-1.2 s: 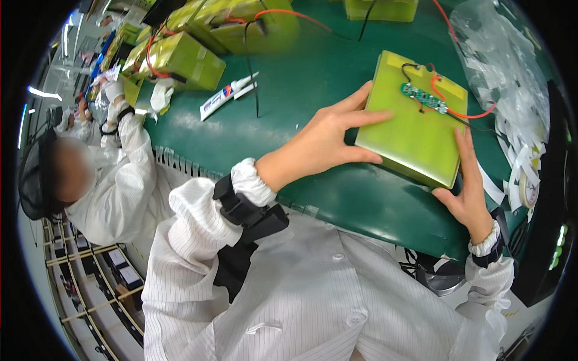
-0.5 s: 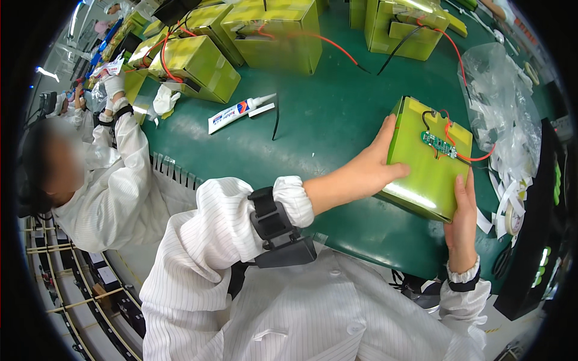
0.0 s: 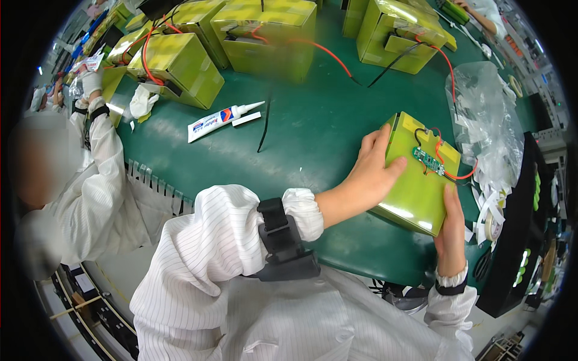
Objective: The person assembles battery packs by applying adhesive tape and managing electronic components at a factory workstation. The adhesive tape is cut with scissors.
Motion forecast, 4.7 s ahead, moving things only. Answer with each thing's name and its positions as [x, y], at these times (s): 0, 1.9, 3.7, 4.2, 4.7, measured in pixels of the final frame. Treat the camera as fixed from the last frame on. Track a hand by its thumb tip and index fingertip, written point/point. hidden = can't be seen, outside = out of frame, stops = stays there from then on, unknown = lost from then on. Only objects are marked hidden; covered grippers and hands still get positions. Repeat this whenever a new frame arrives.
green battery pack with circuit board: [415, 174] [406, 171] [408, 157] [410, 173] [408, 168]
left hand: [403, 158]/[383, 124] [322, 113]/[322, 54] [196, 330]/[212, 338] [378, 208]/[375, 161] [396, 164]/[385, 160]
right hand: [448, 187]/[442, 171] [441, 176]/[438, 162] [442, 155]/[430, 146] [445, 163]/[437, 153] [448, 169]/[442, 161]

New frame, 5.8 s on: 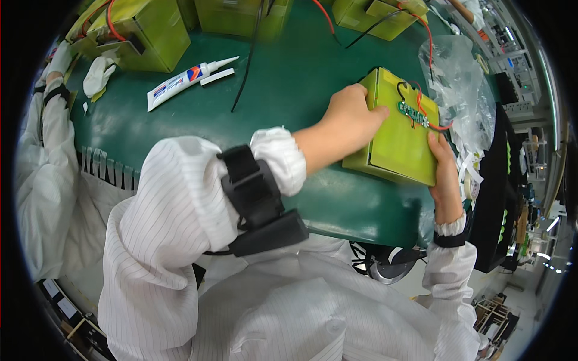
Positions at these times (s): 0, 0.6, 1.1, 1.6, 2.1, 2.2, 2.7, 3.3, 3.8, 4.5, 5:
green battery pack with circuit board: [397, 128] [374, 131] [374, 138] [375, 141] [371, 135] [371, 135] [367, 132] [373, 131] [372, 133] [366, 135] [368, 135]
left hand: [384, 113]/[366, 105] [333, 155]/[324, 123] [323, 140]/[357, 119] [323, 137]/[360, 118] [324, 140]/[363, 121] [325, 141]/[363, 122] [316, 129]/[347, 112] [315, 128]/[347, 111] [311, 136]/[344, 114] [318, 135]/[350, 116] [316, 136]/[348, 116]
right hand: [430, 131]/[421, 122] [398, 97]/[384, 84] [413, 158]/[427, 127] [365, 191]/[385, 165] [361, 182]/[371, 159] [362, 177]/[368, 157] [364, 177]/[369, 153] [363, 180]/[370, 155] [403, 134]/[403, 124] [384, 112]/[384, 105] [399, 117]/[391, 110]

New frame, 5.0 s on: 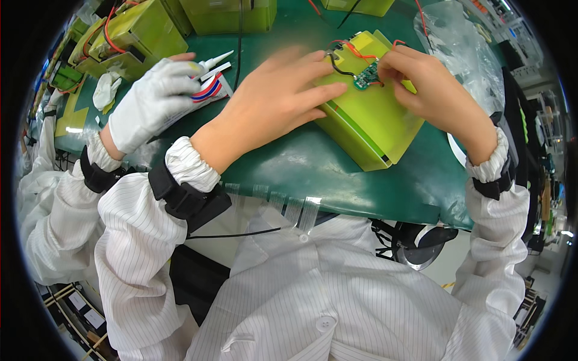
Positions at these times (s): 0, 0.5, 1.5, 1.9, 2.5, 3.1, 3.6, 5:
left hand: [319, 112]/[346, 87] [317, 112]/[340, 82] [317, 114]/[342, 84] [317, 114]/[341, 84] [321, 112]/[344, 80] [317, 106]/[343, 75] [327, 108]/[345, 79] [335, 105]/[346, 77]
right hand: [399, 83]/[390, 76] [407, 95]/[407, 87] [391, 77]/[379, 82] [405, 93]/[398, 88] [368, 153]/[390, 105] [383, 164]/[390, 134] [383, 156]/[394, 134] [345, 237]/[346, 233]

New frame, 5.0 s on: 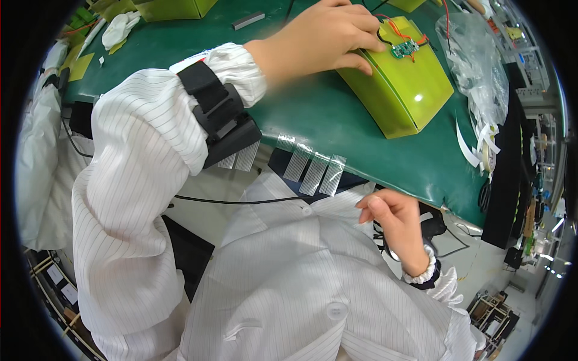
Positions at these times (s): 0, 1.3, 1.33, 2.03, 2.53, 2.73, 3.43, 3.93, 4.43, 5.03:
green battery pack with circuit board: [402, 79] [394, 76] [394, 76] [391, 79] [387, 81] [387, 84] [393, 76] [392, 79] [390, 79] [399, 78]
strip of clear fiber tape: [332, 175] [421, 98] [414, 98] [383, 92] [382, 88] [382, 90] [388, 85] [393, 88] stops
right hand: [359, 208]/[359, 204] [436, 78]/[450, 101] [425, 80]/[444, 98] [392, 93]/[416, 85] [399, 87]/[417, 86] [396, 97]/[410, 94] [431, 77]/[448, 41] [400, 84]/[410, 86] [401, 80]/[411, 87] [403, 79]/[430, 75]

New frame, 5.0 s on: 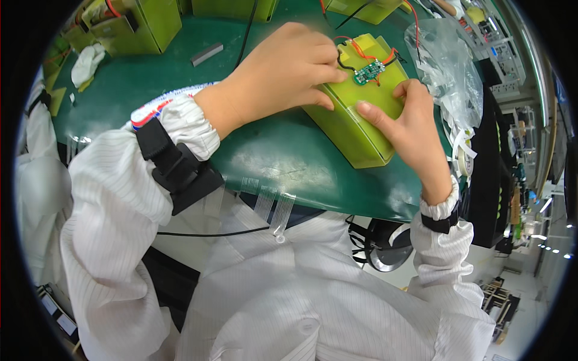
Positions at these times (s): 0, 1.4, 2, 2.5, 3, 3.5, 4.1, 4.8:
green battery pack with circuit board: [363, 103] [348, 96] [349, 98] [374, 101] [356, 101] [359, 98] [365, 93] [373, 116]
strip of clear fiber tape: [358, 113] [339, 108] stops
left hand: [320, 103]/[342, 77] [315, 108]/[309, 52] [316, 108]/[310, 52] [336, 148]/[362, 87] [347, 179]/[374, 102] [354, 156]/[368, 101] [322, 65]/[321, 22] [338, 155]/[341, 87]
right hand: [368, 103]/[397, 94] [405, 92]/[390, 85] [411, 90]/[398, 84] [419, 113]/[419, 94] [395, 103]/[397, 89] [399, 103]/[402, 89] [426, 115]/[422, 101] [393, 141]/[386, 126]

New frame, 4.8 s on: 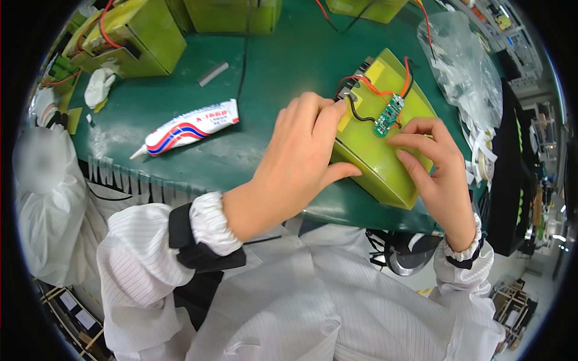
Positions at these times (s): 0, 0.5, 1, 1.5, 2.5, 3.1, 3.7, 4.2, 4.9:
green battery pack with circuit board: [384, 131] [397, 136] [394, 135] [395, 138] [396, 139] [392, 136] [393, 145] [390, 150] [389, 149]
strip of clear fiber tape: [383, 164] [392, 177] [388, 182] [389, 177] [394, 183] [388, 199] [392, 183] [387, 177] [390, 179]
left hand: [349, 171]/[349, 103] [349, 180]/[382, 131] [345, 176]/[379, 133] [348, 175]/[392, 145] [356, 176]/[391, 142] [362, 176]/[392, 138] [354, 178]/[393, 140] [354, 174]/[376, 138] [357, 176]/[381, 141]
right hand: [405, 156]/[397, 141] [405, 175]/[403, 165] [414, 182]/[417, 173] [401, 172]/[403, 163] [403, 185]/[409, 160] [394, 214]/[394, 207] [406, 174]/[408, 169] [399, 167]/[404, 162] [403, 169]/[408, 168]

